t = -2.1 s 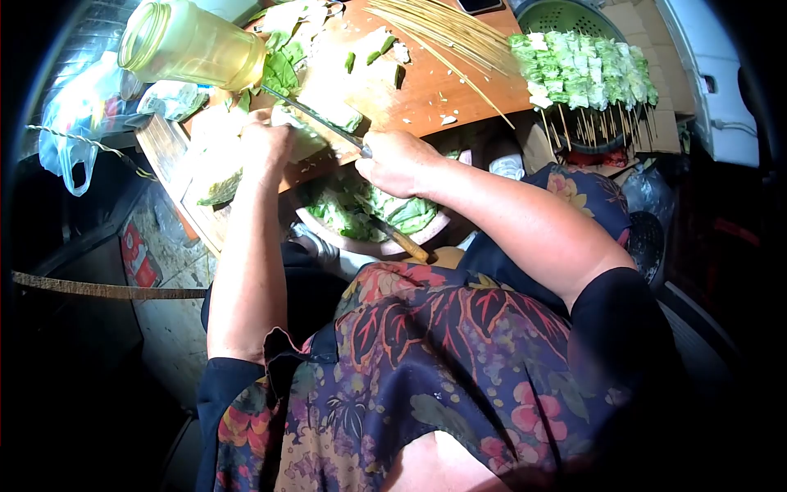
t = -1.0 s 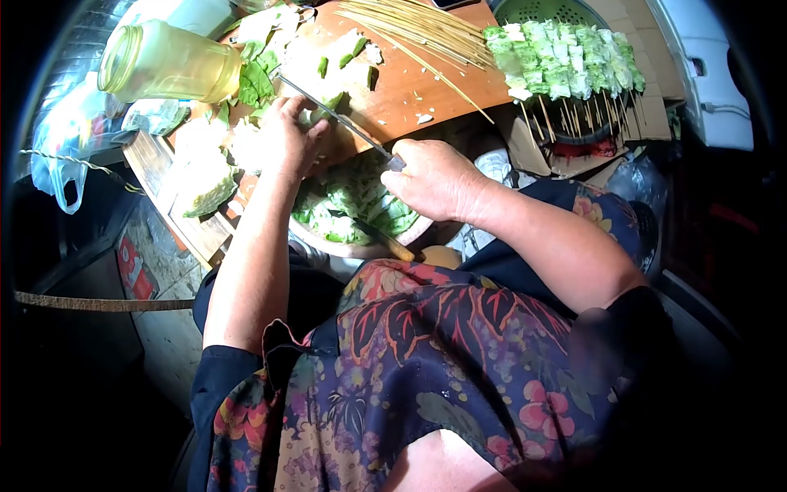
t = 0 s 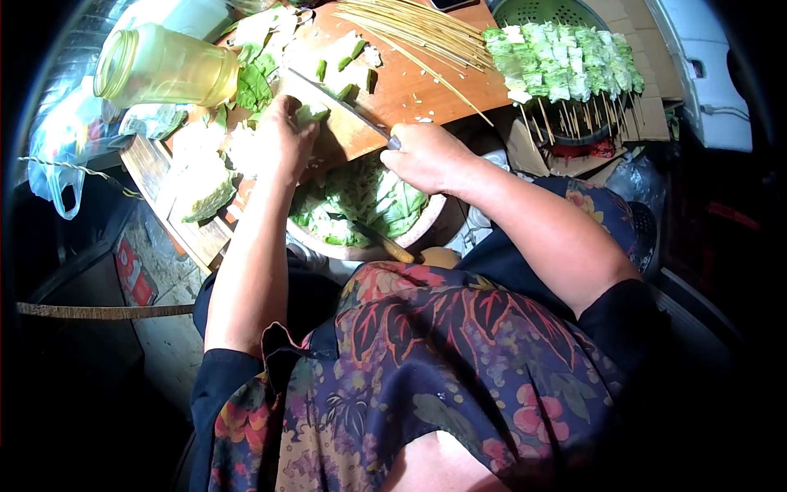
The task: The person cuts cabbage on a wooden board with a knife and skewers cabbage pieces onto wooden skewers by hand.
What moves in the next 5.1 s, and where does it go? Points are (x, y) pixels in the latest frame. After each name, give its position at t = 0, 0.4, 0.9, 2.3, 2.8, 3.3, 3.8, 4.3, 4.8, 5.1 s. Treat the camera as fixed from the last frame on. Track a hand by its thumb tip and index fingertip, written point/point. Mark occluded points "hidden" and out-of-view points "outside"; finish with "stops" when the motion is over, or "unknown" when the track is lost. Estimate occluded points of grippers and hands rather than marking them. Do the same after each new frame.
cleaver with wooden handle: (346, 107) (338, 101) (334, 108) (330, 110) (320, 118) (314, 109) (310, 127) (303, 130) (304, 131) (297, 126)
cabbage strip: (301, 112) (296, 104) (290, 112) (285, 107) (283, 110) (283, 109) (278, 117) (273, 122) stops
left hand: (314, 125)/(297, 111) (304, 109)/(290, 98) (296, 123)/(278, 112) (290, 114)/(278, 104) (290, 114)/(278, 100) (287, 118)/(278, 103) (278, 116)/(270, 121) (282, 117)/(276, 120) (278, 111)/(276, 117) (280, 117)/(277, 118)
right hand: (394, 156)/(403, 158) (382, 155)/(399, 155) (379, 160)/(396, 158) (385, 170)/(400, 161) (370, 167)/(388, 160) (356, 152)/(370, 148) (363, 174)/(377, 166) (361, 171)/(373, 170) (361, 170)/(374, 169) (349, 169)/(365, 167)

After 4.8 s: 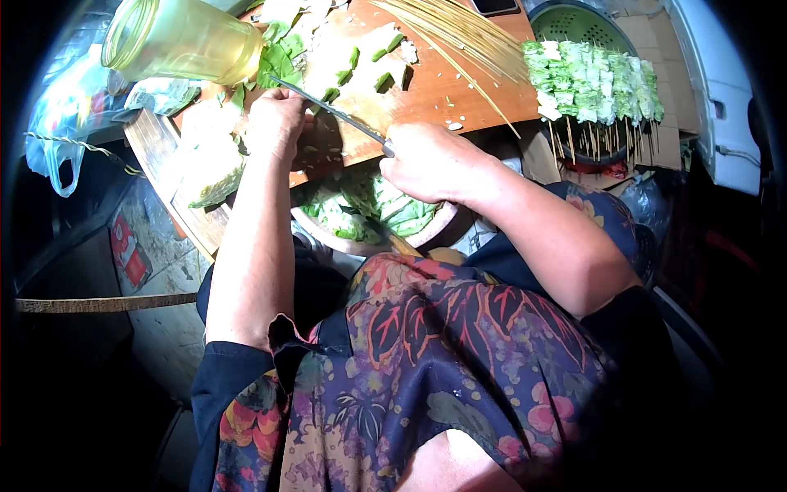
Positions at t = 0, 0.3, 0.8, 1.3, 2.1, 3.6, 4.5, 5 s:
cleaver with wooden handle: (339, 116) (329, 109) (330, 103) (335, 113) (331, 143) (315, 170) (296, 152) (289, 125)
cabbage wedge: hidden hidden (228, 124) (261, 137) (291, 143) (297, 136) (296, 136) (288, 135)
left hand: (305, 91)/(302, 97) (306, 97)/(303, 98) (293, 91)/(287, 90) (243, 137)/(240, 107) (279, 141)/(267, 121) (286, 134)/(288, 140) (287, 135)/(291, 141) (270, 140)/(267, 121)
right hand: (398, 163)/(407, 163) (382, 160)/(396, 160) (369, 152)/(384, 156) (384, 180)/(401, 170) (396, 201)/(401, 178) (365, 224)/(389, 211) (345, 192)/(363, 184) (334, 188)/(348, 179)

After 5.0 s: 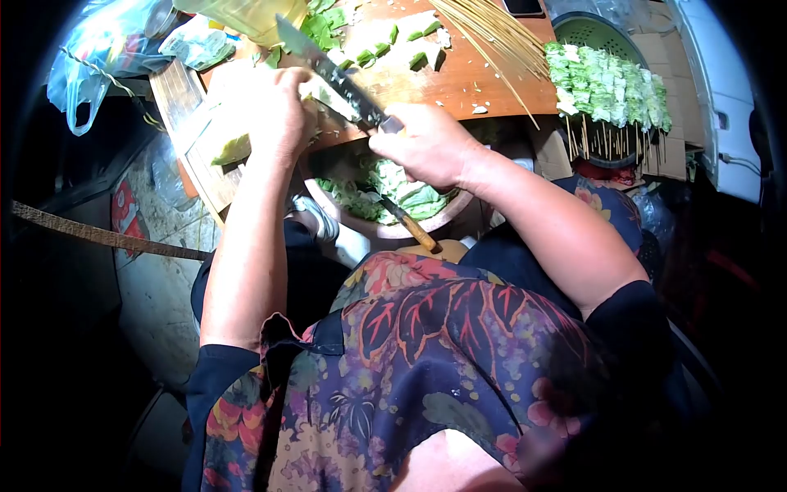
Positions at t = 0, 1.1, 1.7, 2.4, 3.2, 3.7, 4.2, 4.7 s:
cleaver with wooden handle: (334, 76) (406, 104) (398, 99) (390, 95) (385, 102) (375, 94) (377, 121) (371, 111)
cabbage wedge: (322, 98) (372, 80) (375, 82) (360, 91) (359, 95) (342, 106) stops
left hand: (305, 98)/(305, 79) (373, 99)/(358, 83) (376, 102)/(361, 87) (365, 101)/(354, 97) (362, 103)/(357, 97) (331, 102)/(328, 89) (346, 105)/(346, 105) (349, 108)/(346, 108)
right hand: (370, 142)/(383, 139) (459, 164)/(465, 164) (449, 152)/(457, 151) (450, 151)/(456, 146) (442, 148)/(450, 150) (436, 152)/(442, 147) (440, 168)/(449, 164) (432, 159)/(444, 159)

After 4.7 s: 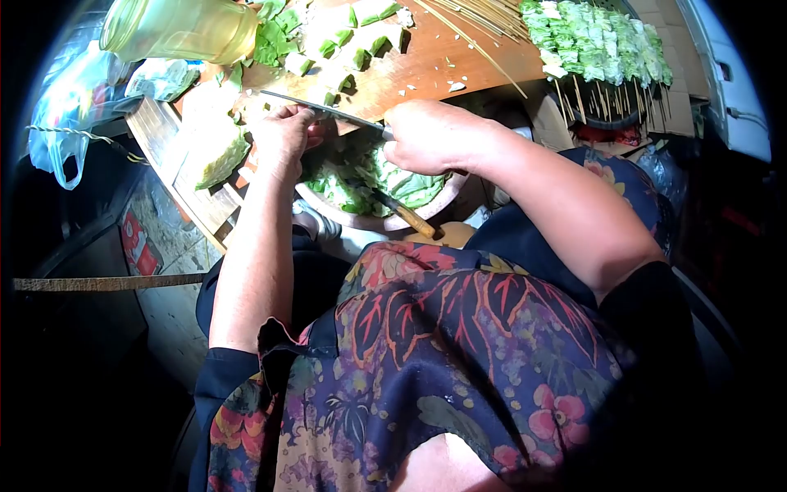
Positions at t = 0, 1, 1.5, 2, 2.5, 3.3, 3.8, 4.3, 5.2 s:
cleaver with wooden handle: (331, 111) (321, 66) (335, 43) (335, 46) (354, 93) (391, 167) stops
wooden skewer: hidden hidden hidden hidden hidden hidden (451, 21) (354, 63) (270, 73)
cabbage wedge: (298, 118) (270, 129) (270, 129) (270, 129) (270, 129) hidden hidden hidden hidden
small cabbage chunk: hidden (263, 72) (290, 65) (289, 72) (255, 65) (279, 74) (275, 60) (240, 54) (217, 46)
left hand: (313, 110)/(311, 111) (267, 75)/(271, 70) (290, 59)/(288, 60) (297, 66)/(289, 70) (247, 61)/(247, 62) (275, 87)/(266, 60) (271, 69)/(273, 50) (244, 55)/(241, 53) (222, 54)/(207, 41)
right hand: (397, 151)/(414, 148) (384, 138)/(398, 129) (385, 116)/(408, 111) (389, 120)/(410, 115) (414, 156)/(432, 139) (467, 82)/(471, 82) (475, 45)/(484, 43) (415, 78)/(423, 82) (338, 99)/(335, 107)

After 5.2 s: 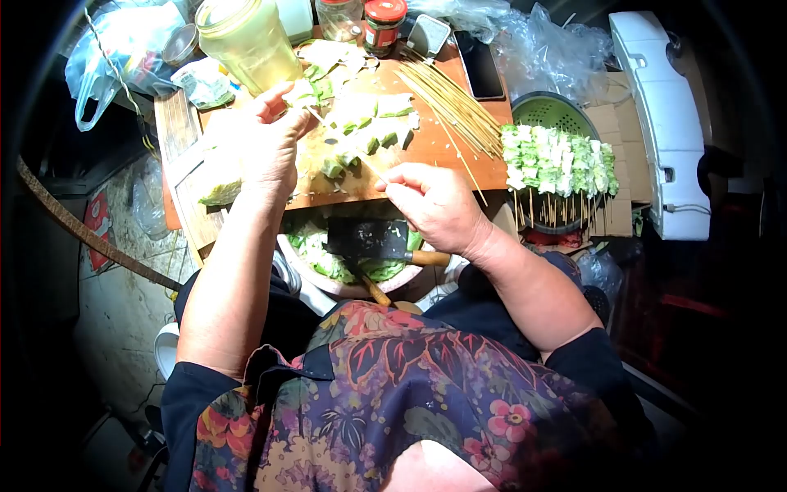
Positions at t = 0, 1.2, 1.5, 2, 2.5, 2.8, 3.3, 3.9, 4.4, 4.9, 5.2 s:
wooden skewer: (347, 148) (361, 144) (359, 146) (343, 152) (352, 147) (366, 144) (370, 138) (375, 151) (358, 155) (364, 151) (372, 159)
small cabbage chunk: (299, 96) (375, 154) (375, 163) (362, 170) (368, 167) (379, 160) (382, 153) (389, 169) (374, 174) (377, 171) (383, 179)
small cabbage chunk: hidden (328, 162) (299, 148) (284, 109) (313, 106) (363, 140) (372, 140) (377, 154) (362, 159) (367, 156) (375, 164)
small cabbage chunk: hidden hidden hidden hidden hidden hidden (337, 154) (324, 125) (306, 108) (323, 102) (336, 106)
left hand: (304, 107)/(289, 85) (335, 172)/(323, 169) (315, 139)/(312, 138) (287, 109)/(286, 101) (317, 116)/(305, 99) (340, 131)/(352, 120) (340, 152)/(329, 146) (327, 120)/(326, 117) (308, 110)/(308, 103) (330, 108)/(315, 90) (322, 112)/(324, 91)
right hand: (392, 188)/(383, 191) (397, 163)/(389, 168) (396, 178)/(389, 182) (385, 186)/(379, 189) (388, 185)/(384, 193) (395, 171)/(389, 179) (403, 168)/(396, 176) (405, 182)/(399, 187) (393, 190)/(387, 195) (397, 189)/(387, 195) (403, 196)/(392, 207)

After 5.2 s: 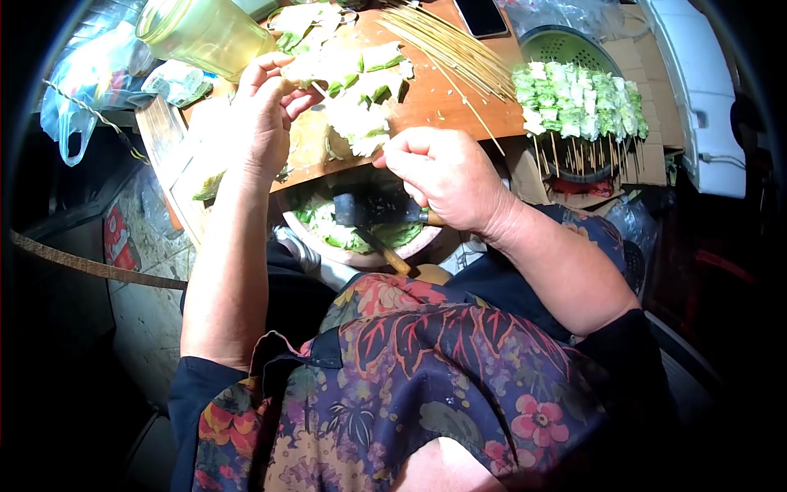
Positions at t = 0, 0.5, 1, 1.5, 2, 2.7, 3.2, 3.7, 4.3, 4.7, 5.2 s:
wooden skewer: (348, 119) (363, 99) (385, 81) (380, 86) (357, 103) (364, 101) (348, 96) (326, 121) (369, 80) (404, 61) (380, 91)
small cabbage chunk: (366, 140) (377, 116) (397, 103) (393, 107) (379, 125) (383, 131) (371, 123) (344, 144) (389, 105) (422, 85) (404, 118)
small cabbage chunk: (353, 124) (366, 103) (388, 87) (384, 92) (364, 110) (372, 113) (358, 107) (333, 130) (378, 90) (412, 72) (391, 102)
small cabbage chunk: (304, 69) (345, 79) (377, 68) (373, 73) (347, 92) (359, 95) (344, 91) (321, 115) (365, 76) (401, 57) (377, 87)
small cabbage chunk: hidden hidden (350, 101) (351, 111) (297, 65) (331, 61) (323, 70) (308, 100) (351, 58) (390, 40) (359, 71)
small cabbage chunk: hidden hidden hidden hidden hidden hidden hidden hidden hidden (362, 87) (325, 54)
left hand: (288, 79)/(288, 56) (310, 78)/(318, 56) (349, 101)/(345, 101) (358, 113)/(346, 115) (291, 71)/(292, 63) (311, 71)/(314, 53) (286, 59)/(299, 55) (282, 66)/(308, 78) (333, 63)/(338, 70) (372, 89)/(357, 83) (323, 58)/(323, 57)
right hand: (393, 158)/(384, 173) (404, 139)/(393, 144) (426, 116)/(412, 133) (417, 119)/(402, 131) (401, 143)/(396, 152) (401, 148)/(395, 157) (392, 142)/(384, 153) (368, 166)/(366, 175) (403, 113)/(391, 131) (441, 98)/(422, 114) (422, 131)/(410, 148)

